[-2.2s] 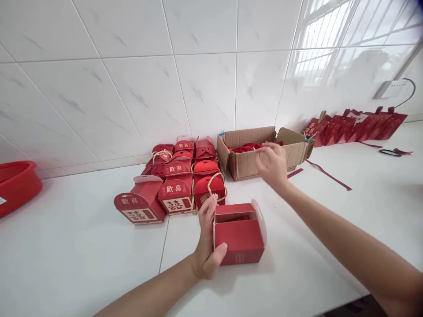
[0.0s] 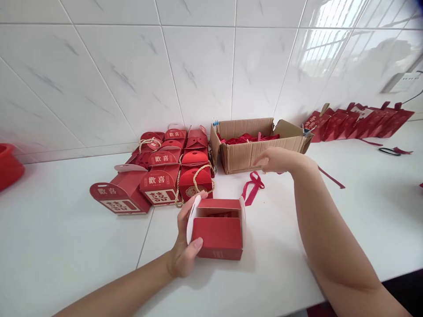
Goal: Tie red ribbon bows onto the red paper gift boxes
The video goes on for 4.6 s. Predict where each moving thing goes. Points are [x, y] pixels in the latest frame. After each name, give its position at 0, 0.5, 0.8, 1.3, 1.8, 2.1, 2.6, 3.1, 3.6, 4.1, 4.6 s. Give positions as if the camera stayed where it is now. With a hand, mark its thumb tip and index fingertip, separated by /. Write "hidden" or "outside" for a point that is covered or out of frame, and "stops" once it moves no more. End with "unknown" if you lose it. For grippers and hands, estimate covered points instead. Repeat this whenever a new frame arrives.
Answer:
red paper gift box with rounded end flaps: [218, 231] [219, 231] [220, 236] [227, 234] [228, 237] [229, 239] [227, 242] [217, 241] stops
red satin ribbon: [253, 186] [248, 190] [249, 192] [253, 206] [255, 209] [253, 207] [250, 211] [230, 208] [239, 208] stops
left hand: [199, 237]/[194, 200] [203, 234]/[195, 196] [210, 218]/[220, 193] [222, 218]/[223, 228] [232, 209]/[225, 225] [241, 212]/[236, 223] [234, 217]/[228, 228] [183, 181]/[181, 200] [194, 195]/[188, 212] [180, 202]/[183, 212] [181, 205]/[191, 213]
right hand: [268, 170]/[254, 167] [259, 207]/[258, 206] [254, 192]/[257, 195] [254, 210]/[259, 218] [250, 212]/[255, 227] [250, 211]/[255, 224] [250, 202]/[254, 215] [204, 198]/[211, 202] [214, 198]/[213, 198] [214, 202]/[211, 204] [213, 203]/[211, 205]

